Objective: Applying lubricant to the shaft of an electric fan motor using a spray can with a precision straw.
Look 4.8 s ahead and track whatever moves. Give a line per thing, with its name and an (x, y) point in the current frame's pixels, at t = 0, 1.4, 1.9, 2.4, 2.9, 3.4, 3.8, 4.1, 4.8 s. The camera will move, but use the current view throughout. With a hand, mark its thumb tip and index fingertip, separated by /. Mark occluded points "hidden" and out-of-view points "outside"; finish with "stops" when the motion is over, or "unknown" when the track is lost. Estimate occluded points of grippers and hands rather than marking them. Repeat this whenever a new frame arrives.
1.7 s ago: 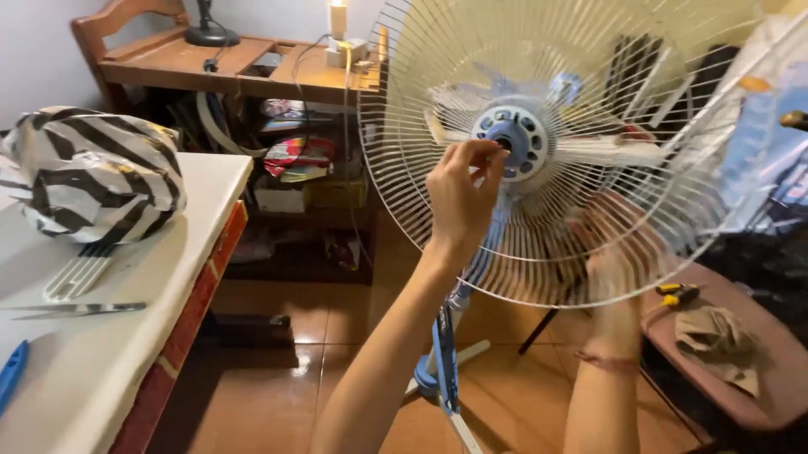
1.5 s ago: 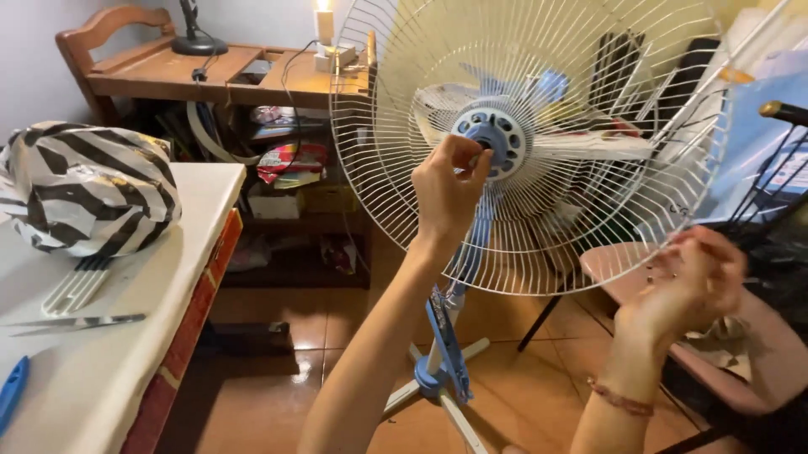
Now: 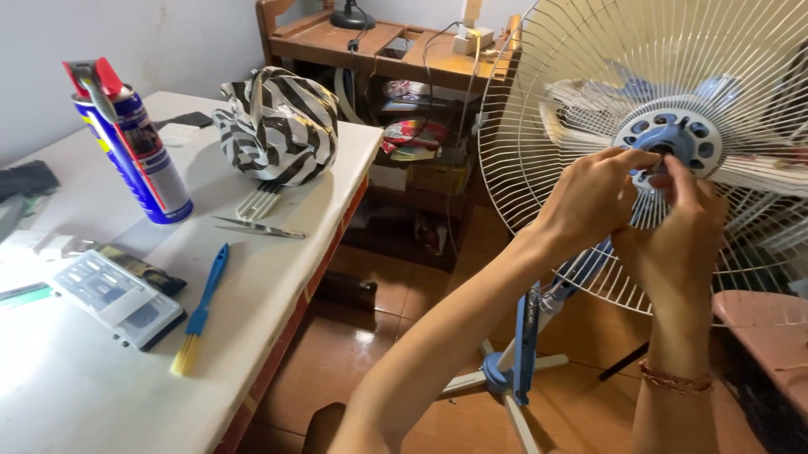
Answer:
blue WD-40 spray can with red cap and straw: (136, 149) (136, 149) (132, 141) (191, 97) (402, 170) (507, 190) (534, 252) (559, 282) (577, 302)
left hand: (620, 185)/(656, 153) (139, 222)/(154, 218) (96, 230)/(51, 177) (133, 113)/(67, 71) (421, 127)/(403, 131) (555, 154)/(534, 128) (489, 189)/(517, 155) (525, 208)/(530, 198) (558, 224)/(567, 223)
right hand: (627, 203)/(666, 158) (195, 275)/(175, 229) (89, 175)/(116, 112) (150, 107)/(147, 39) (416, 143)/(435, 59) (528, 154)/(588, 74) (542, 217)/(597, 166) (546, 254)/(611, 223) (565, 276)/(638, 261)

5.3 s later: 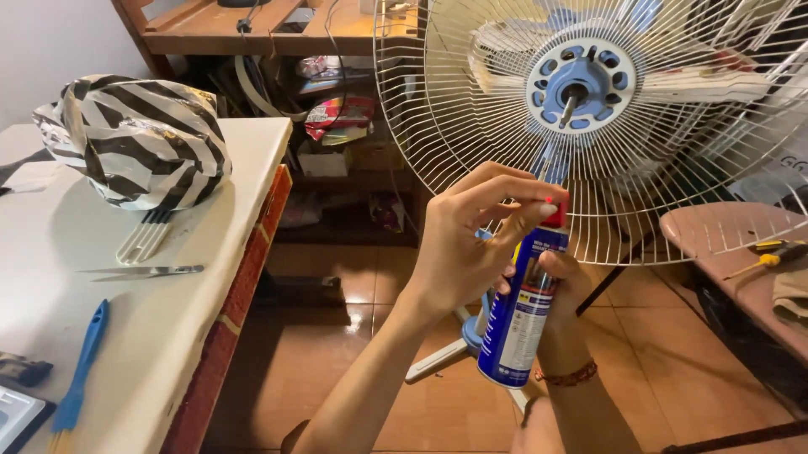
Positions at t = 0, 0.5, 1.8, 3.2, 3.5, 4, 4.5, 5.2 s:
blue WD-40 spray can with red cap and straw: (525, 293) (528, 287) (535, 279) (541, 292) (544, 300) (554, 303) (558, 292) (537, 298)
left hand: (549, 207)/(560, 194) (505, 175)/(511, 171) (508, 178)/(525, 170) (531, 196)/(538, 187) (543, 197)/(543, 192) (565, 239)/(555, 237) (549, 251)/(549, 237) (482, 163)/(493, 141)
right hand: (539, 256)/(521, 236) (549, 245)/(564, 192) (516, 257)/(590, 263) (589, 242)/(576, 201) (594, 247)/(559, 215) (612, 242)/(574, 212) (613, 246)/(610, 201) (538, 267)/(615, 245)

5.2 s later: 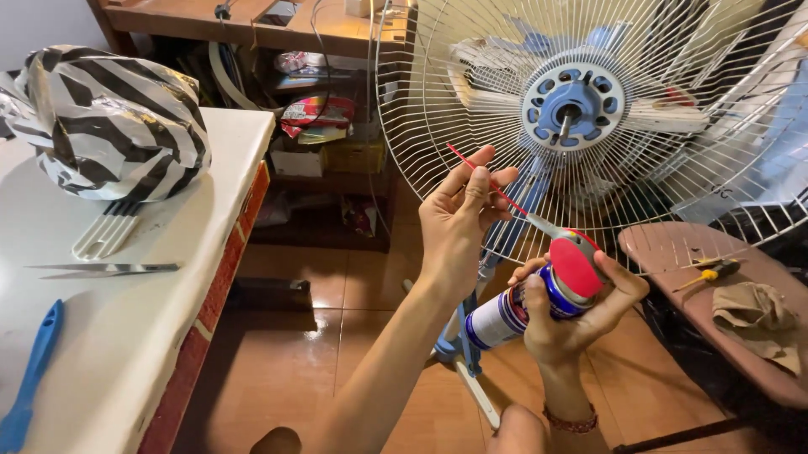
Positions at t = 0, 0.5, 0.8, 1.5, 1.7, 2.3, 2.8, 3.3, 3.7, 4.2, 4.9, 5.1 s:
blue WD-40 spray can with red cap and straw: (533, 299) (544, 306) (552, 308) (553, 307) (558, 309) (559, 309) (563, 311) (561, 316) (571, 331) (585, 337) (588, 306) (574, 300)
left hand: (482, 169)/(491, 149) (496, 158)/(522, 147) (504, 160)/(531, 152) (508, 162)/(534, 156) (509, 162)/(537, 157) (511, 163)/(536, 158) (514, 162)/(541, 159) (517, 166)/(541, 162) (520, 178)/(540, 177) (559, 181)/(580, 171) (592, 179)/(613, 172) (582, 171)/(606, 171)
right hand: (528, 270)/(601, 252) (546, 285)/(608, 281) (551, 288)/(615, 288) (554, 289)/(619, 293) (556, 293)/(622, 298) (553, 292)/(620, 300) (558, 293)/(623, 302) (559, 298)/(629, 299) (557, 310)/(631, 317) (574, 314)/(649, 325) (570, 291)/(647, 295) (557, 288)/(629, 287)

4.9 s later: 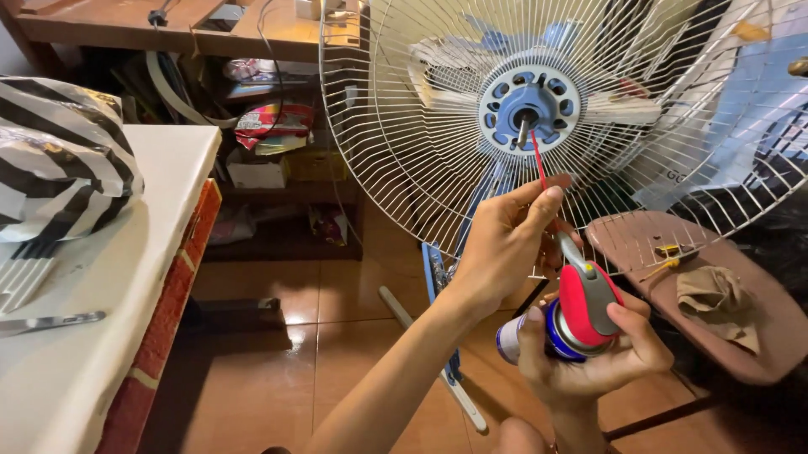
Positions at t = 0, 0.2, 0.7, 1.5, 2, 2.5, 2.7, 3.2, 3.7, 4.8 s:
blue WD-40 spray can with red cap and straw: (559, 328) (545, 322) (517, 304) (545, 289) (546, 282) (545, 290) (543, 298) (554, 299) (555, 297) (576, 292)
left hand: (554, 191)/(575, 181) (543, 184)/(568, 180) (528, 165)/(562, 166) (539, 146)/(572, 149) (524, 164)/(543, 163) (538, 151)/(537, 135) (535, 160)/(530, 151) (531, 158)/(527, 160) (534, 155)/(535, 157) (544, 152)/(550, 156)
right hand: (539, 311)/(618, 314) (526, 309)/(600, 308) (498, 286)/(562, 287) (518, 268)/(592, 253) (524, 258)/(600, 243) (528, 261)/(602, 248) (525, 270)/(599, 255) (529, 280)/(600, 266) (529, 278)/(601, 266) (539, 273)/(610, 266)

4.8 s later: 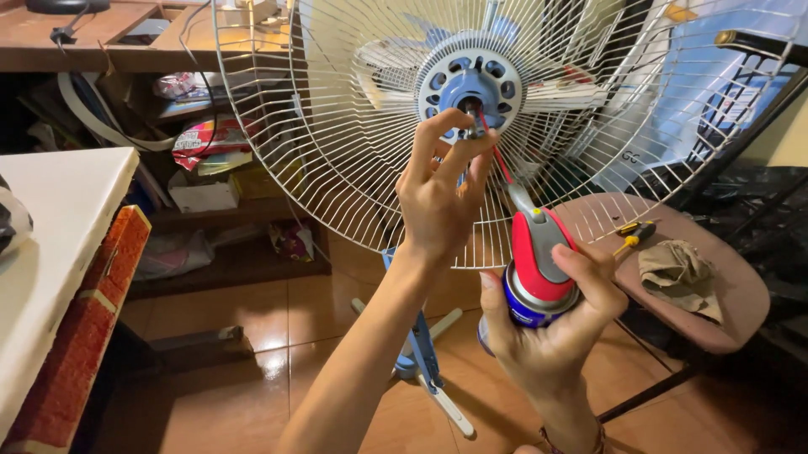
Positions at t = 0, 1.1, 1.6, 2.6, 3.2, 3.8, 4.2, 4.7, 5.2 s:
blue WD-40 spray can with red cap and straw: (535, 290) (550, 293) (548, 295) (550, 302) (542, 299) (544, 292) (544, 286) (551, 285) (551, 282)
left hand: (486, 138)/(491, 142) (502, 141)/(498, 149) (498, 144)/(500, 149) (501, 144)/(508, 152) (492, 143)/(504, 149) (494, 143)/(496, 146) stops
right hand: (493, 273)/(566, 257) (508, 278)/(592, 264) (506, 280)/(583, 269) (507, 283)/(585, 278) (500, 285)/(571, 273) (503, 274)/(575, 263) (507, 264)/(580, 251) (518, 261)/(589, 253) (520, 259)/(583, 232)

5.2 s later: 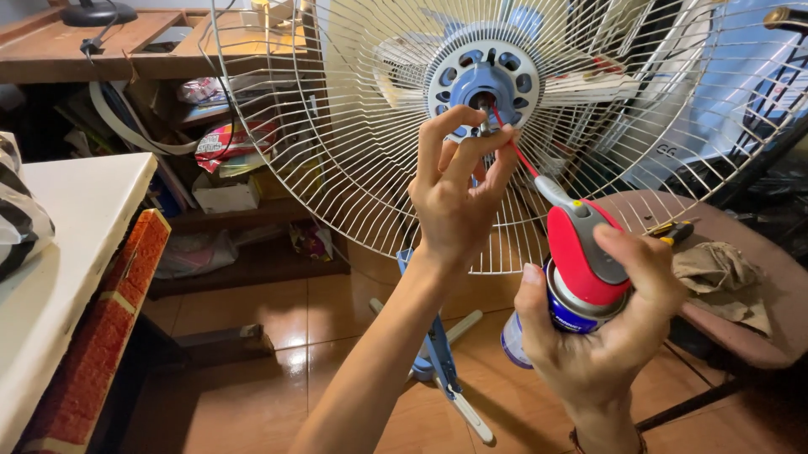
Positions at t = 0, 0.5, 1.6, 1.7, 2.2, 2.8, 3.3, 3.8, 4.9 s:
blue WD-40 spray can with red cap and straw: (572, 293) (575, 294) (578, 295) (578, 296) (567, 307) (539, 293) (531, 312) (511, 304) (515, 303)
left hand: (511, 134)/(511, 138) (511, 132)/(511, 140) (512, 133)/(510, 141) (512, 134)/(509, 142) (508, 145)/(505, 151) (485, 138)/(491, 142) (473, 144)/(480, 155) (472, 145)/(470, 150) (484, 139)/(482, 154)
right hand: (537, 266)/(609, 238) (542, 265)/(616, 241) (549, 264)/(632, 250) (549, 265)/(631, 251) (528, 282)/(610, 269) (496, 269)/(558, 248) (486, 284)/(559, 277) (476, 282)/(548, 257) (476, 278)/(527, 263)

